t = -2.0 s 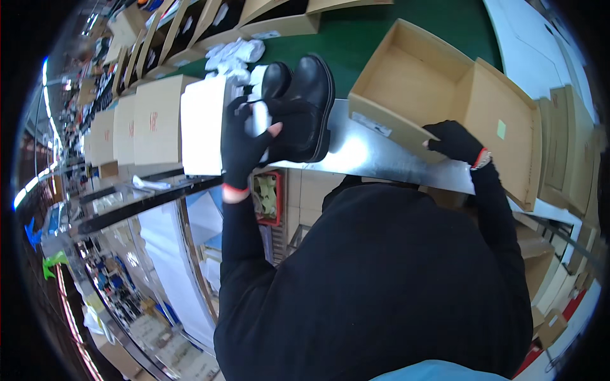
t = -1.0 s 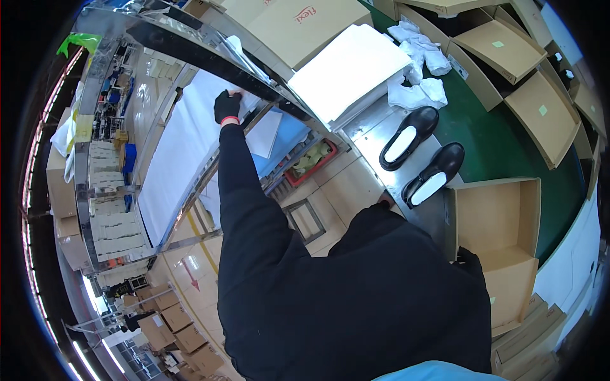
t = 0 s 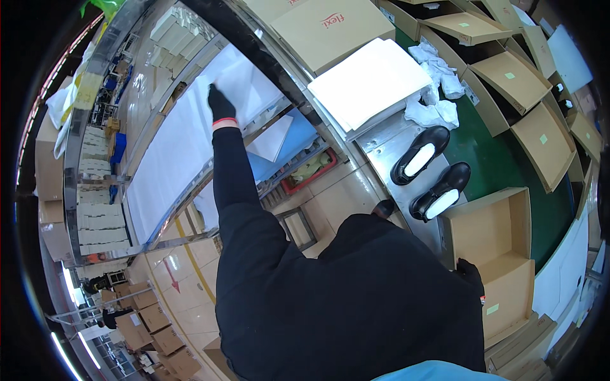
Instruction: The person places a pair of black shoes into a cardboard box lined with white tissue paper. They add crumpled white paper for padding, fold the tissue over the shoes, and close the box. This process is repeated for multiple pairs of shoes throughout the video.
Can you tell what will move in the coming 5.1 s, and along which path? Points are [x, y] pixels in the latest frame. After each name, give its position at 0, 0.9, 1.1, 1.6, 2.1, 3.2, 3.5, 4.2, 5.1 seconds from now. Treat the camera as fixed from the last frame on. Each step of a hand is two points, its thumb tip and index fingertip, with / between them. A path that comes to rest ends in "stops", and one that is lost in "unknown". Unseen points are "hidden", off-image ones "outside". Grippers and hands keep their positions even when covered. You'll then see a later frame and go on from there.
brown cardboard shoe box: [491, 252] [506, 279] stops
long white tissue paper sheet: [186, 152] [175, 142] [171, 134] [162, 132] [187, 153] [333, 174] [418, 201] [492, 262] [491, 267]
left hand: [224, 84]/[221, 79] [268, 66]/[267, 82] [254, 73]/[262, 85] [222, 165]/[229, 149] [190, 96]/[190, 107] [208, 71]/[199, 70] [188, 62]/[189, 56] [499, 152]/[510, 149] [473, 150]/[477, 128]
right hand: [452, 269]/[456, 263] [297, 171]/[299, 131] [247, 120]/[265, 88] [226, 128]/[229, 115] [262, 166]/[252, 147] [505, 247]/[503, 229] [521, 319]/[520, 316] [508, 359]/[509, 364] [492, 309]/[510, 319]

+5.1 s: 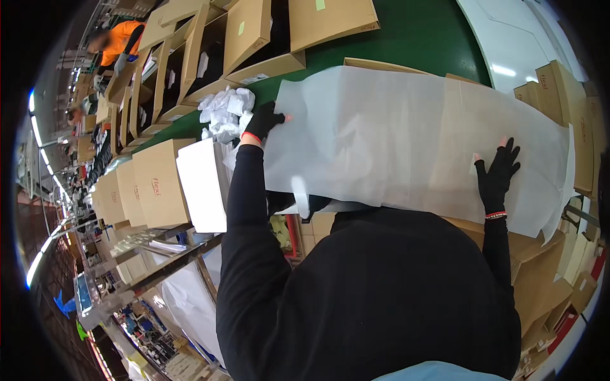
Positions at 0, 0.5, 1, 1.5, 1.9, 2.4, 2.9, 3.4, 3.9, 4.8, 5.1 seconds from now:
black ankle boot: [279, 202] [279, 202] [279, 202] [279, 202] [258, 180] [356, 194] [411, 127] [394, 124] [394, 124] [394, 124] [387, 123]
long white tissue paper sheet: [415, 148] [409, 142] [440, 146] [433, 146] [428, 143] [448, 156] [451, 148] [435, 155] stops
crumpled white paper wad: [246, 138] [246, 138] [246, 138] [246, 138] [246, 138] [246, 138] [246, 138] [249, 140] [273, 121] [387, 188] [387, 187]
left hand: [288, 108]/[273, 92] [335, 154]/[330, 127] [368, 174]/[363, 143] [288, 212]/[263, 194] [253, 195]/[243, 193] [313, 163]/[318, 162] [367, 166]/[364, 136] [283, 123]/[265, 116] [273, 130]/[263, 114] [379, 198]/[392, 174] [379, 186]/[390, 175]
right hand: [478, 157]/[506, 139] [413, 159]/[418, 99] [413, 165]/[405, 121] [391, 170]/[388, 126] [402, 174]/[402, 135] [376, 204]/[362, 179] [416, 120]/[406, 120] [390, 177]/[387, 178] [381, 181]/[378, 160] [415, 179]/[402, 147] [405, 138]/[391, 105]

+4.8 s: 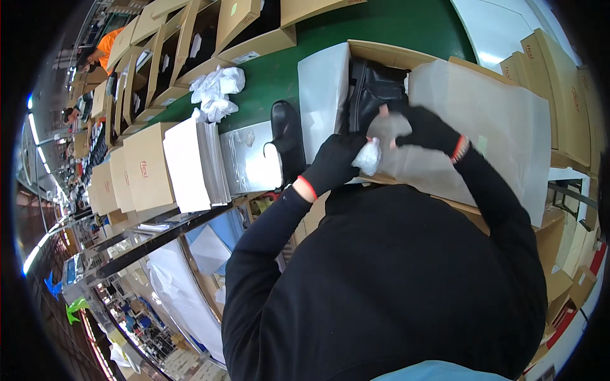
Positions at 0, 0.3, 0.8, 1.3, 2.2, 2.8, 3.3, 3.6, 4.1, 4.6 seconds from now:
long white tissue paper sheet: [424, 124] [424, 124] [424, 124] [426, 124] [431, 116] [458, 133] stops
crumpled white paper wad: [368, 156] [369, 157] [348, 153] [348, 153] hidden hidden hidden hidden hidden hidden
white square paper sheet: [186, 166] [186, 166] [186, 166] [186, 166] [186, 166] [195, 164] [150, 145] [321, 98] [406, 118] [397, 97]
left hand: [359, 165]/[371, 139] [359, 155]/[370, 143] [330, 136]/[324, 118] [317, 108]/[312, 91] [371, 188]/[368, 175] [190, 175]/[177, 183] [150, 162]/[149, 156] [310, 117]/[286, 85] [375, 136]/[372, 101] [276, 155]/[270, 118]
right hand: [397, 145]/[381, 111] [389, 109]/[372, 76] [392, 123]/[388, 87] [386, 148]/[388, 128] [419, 164]/[403, 134] [361, 171]/[357, 155] [352, 164]/[351, 143] [434, 158]/[446, 136] [461, 158]/[482, 138] [469, 171]/[497, 159]

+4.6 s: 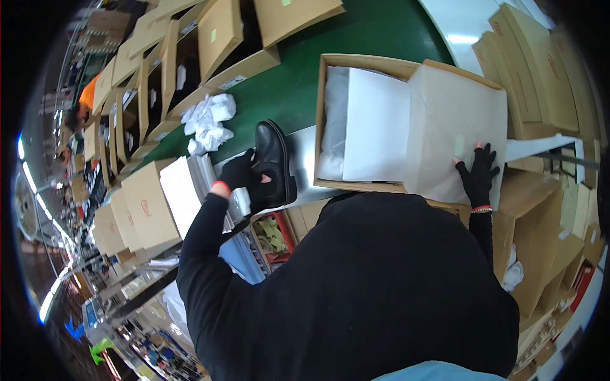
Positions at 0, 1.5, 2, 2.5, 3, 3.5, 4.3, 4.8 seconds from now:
brown cardboard shoe box: [400, 129] [400, 129] [400, 129] [400, 129] [400, 129] [400, 129] [399, 122] [401, 107]
black ankle boot: [269, 171] [390, 137] [390, 137] [390, 137] [395, 143] hidden hidden hidden
long white tissue paper sheet: [429, 133] [429, 133] [437, 133] [434, 138] [434, 134] [375, 125] [366, 121] [367, 109]
crumpled white paper wad: hidden [325, 165] [401, 78] [415, 82] [410, 80] hidden hidden hidden
left hand: [268, 180]/[256, 145] [307, 175]/[317, 140] [399, 89]/[397, 70] [404, 89]/[407, 75] [395, 147]/[381, 132] [336, 161]/[335, 116] [329, 144]/[325, 122] [318, 89]/[315, 77]
right hand: [456, 160]/[481, 142] [327, 181]/[331, 135] [477, 160]/[500, 152] [463, 168]/[475, 164] [474, 170]/[470, 170] [353, 145]/[361, 94] [470, 125]/[490, 119] [515, 166]/[504, 142]

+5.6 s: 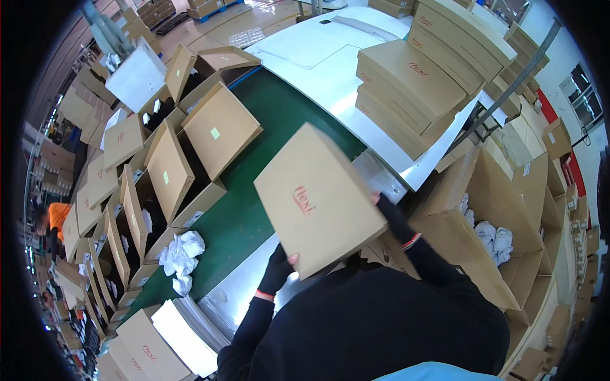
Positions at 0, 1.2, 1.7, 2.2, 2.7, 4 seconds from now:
brown cardboard shoe box: [319, 200] [422, 64] [422, 64] [422, 64] [422, 64] hidden
brown cardboard shoe box: [195, 162] [193, 165] [274, 189] [308, 215] [312, 214] [301, 221]
black ankle boot: hidden hidden [247, 214] [269, 222] [188, 253] [220, 313]
black ankle boot: hidden hidden [266, 199] [295, 217] [213, 276] [235, 300]
left hand: [298, 252]/[292, 232] [203, 198]/[196, 188] [285, 237]/[283, 232] [299, 236]/[278, 217] [213, 310]/[192, 303] outside
right hand: [378, 198]/[374, 189] [494, 146]/[496, 139] [324, 217]/[315, 202] [323, 271]/[312, 263] [319, 273]/[311, 263] [343, 253]/[331, 248]

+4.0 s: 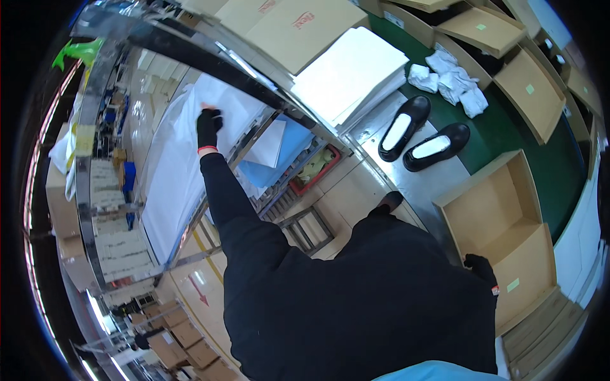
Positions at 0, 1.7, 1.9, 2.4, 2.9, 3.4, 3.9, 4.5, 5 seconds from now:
brown cardboard shoe box: [500, 233] [511, 247] stops
black ankle boot: [404, 128] [404, 128] [404, 128] [404, 128] [404, 128] [404, 128] [404, 128] [408, 125] [491, 224]
long white tissue paper sheet: [186, 157] [557, 215] [555, 222] [523, 230] [514, 237] [508, 237] [506, 242] [499, 229] [535, 261]
left hand: [208, 104]/[220, 111] [505, 154]/[531, 142] [508, 143]/[523, 145] [453, 139]/[474, 137] [460, 193]/[466, 173] [452, 212]/[462, 200] [459, 226]/[472, 205] [390, 135]/[378, 130] [509, 180]/[498, 182]
right hand: [465, 271]/[468, 257] [546, 290]/[547, 282] [542, 305]/[544, 304] [542, 336]/[543, 339] [551, 312]/[561, 326] [499, 257]/[532, 238] [484, 246]/[510, 218] [472, 236]/[500, 216] [494, 244]/[498, 209]

